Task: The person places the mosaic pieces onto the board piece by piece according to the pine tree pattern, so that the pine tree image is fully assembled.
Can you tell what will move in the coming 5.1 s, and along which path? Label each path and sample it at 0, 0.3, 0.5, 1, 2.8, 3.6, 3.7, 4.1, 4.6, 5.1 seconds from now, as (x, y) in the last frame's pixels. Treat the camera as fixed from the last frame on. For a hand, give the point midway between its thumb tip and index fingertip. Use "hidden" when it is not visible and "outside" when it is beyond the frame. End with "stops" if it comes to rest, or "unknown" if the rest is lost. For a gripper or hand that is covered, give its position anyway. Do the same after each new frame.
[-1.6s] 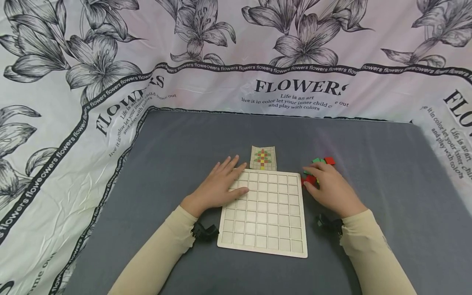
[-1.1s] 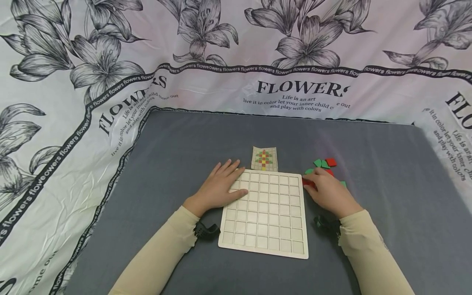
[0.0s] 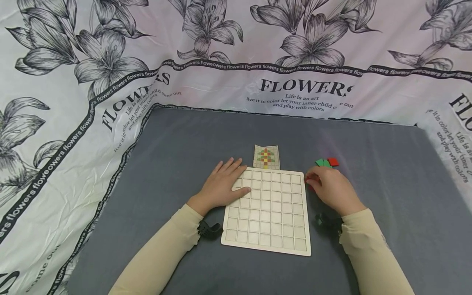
red triangle tile: (308, 180) (295, 174) (283, 171) (265, 173) stops
right hand: (309, 180) (297, 175) (286, 172) (269, 173) (274, 177) (294, 175) (298, 175) (310, 175) (312, 177) (313, 182)

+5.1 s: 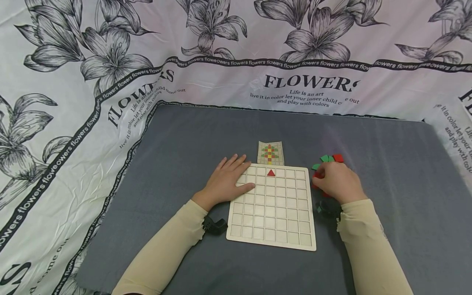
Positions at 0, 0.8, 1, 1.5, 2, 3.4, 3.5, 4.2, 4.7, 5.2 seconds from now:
red square tile: (318, 175) (319, 172) (317, 171) (296, 177) (278, 179) (270, 180) stops
right hand: (317, 179) (316, 175) (315, 173) (296, 179) (277, 181) (271, 183) (272, 183) (302, 167) (315, 166) (316, 168)

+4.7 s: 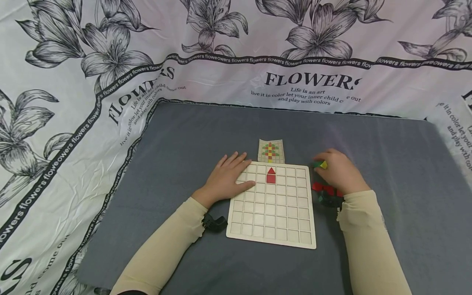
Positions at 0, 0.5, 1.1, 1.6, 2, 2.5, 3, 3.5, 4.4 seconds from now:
green quarter-circle tile: (316, 165) (314, 166) (311, 164) (298, 164) (284, 168) (266, 176) (262, 177) stops
right hand: (316, 165) (317, 166) (314, 164) (301, 165) (287, 170) (269, 177) (264, 179) (263, 180) (273, 177)

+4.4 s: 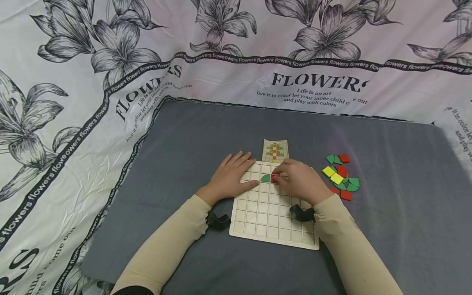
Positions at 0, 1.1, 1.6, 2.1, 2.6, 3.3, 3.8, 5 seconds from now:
green quarter-circle tile: (330, 159) (330, 159) (331, 159) (329, 161) (323, 162) (297, 171) (288, 176) (284, 179)
right hand: (277, 178) (326, 159) (331, 160) (328, 162) (322, 161) (298, 172) (289, 178) (286, 181)

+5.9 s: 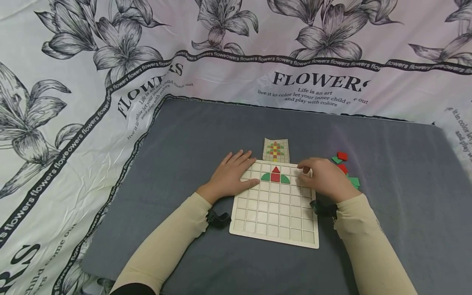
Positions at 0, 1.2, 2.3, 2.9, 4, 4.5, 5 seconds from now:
yellow square tile: hidden (323, 171) (320, 171) (298, 177) (276, 187) stops
right hand: (301, 173) (326, 173) (323, 174) (301, 179) (279, 188) (277, 188) (282, 187)

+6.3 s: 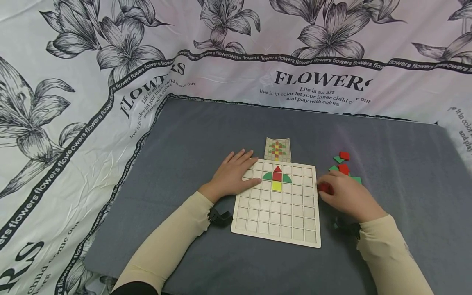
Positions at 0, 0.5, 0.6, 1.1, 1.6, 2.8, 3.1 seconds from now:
red square tile: (324, 187) (324, 186) (324, 186) (325, 186) (308, 186) (269, 182) (268, 184)
right hand: (321, 189) (323, 188) (323, 188) (322, 188) (308, 188) (269, 187) (268, 188)

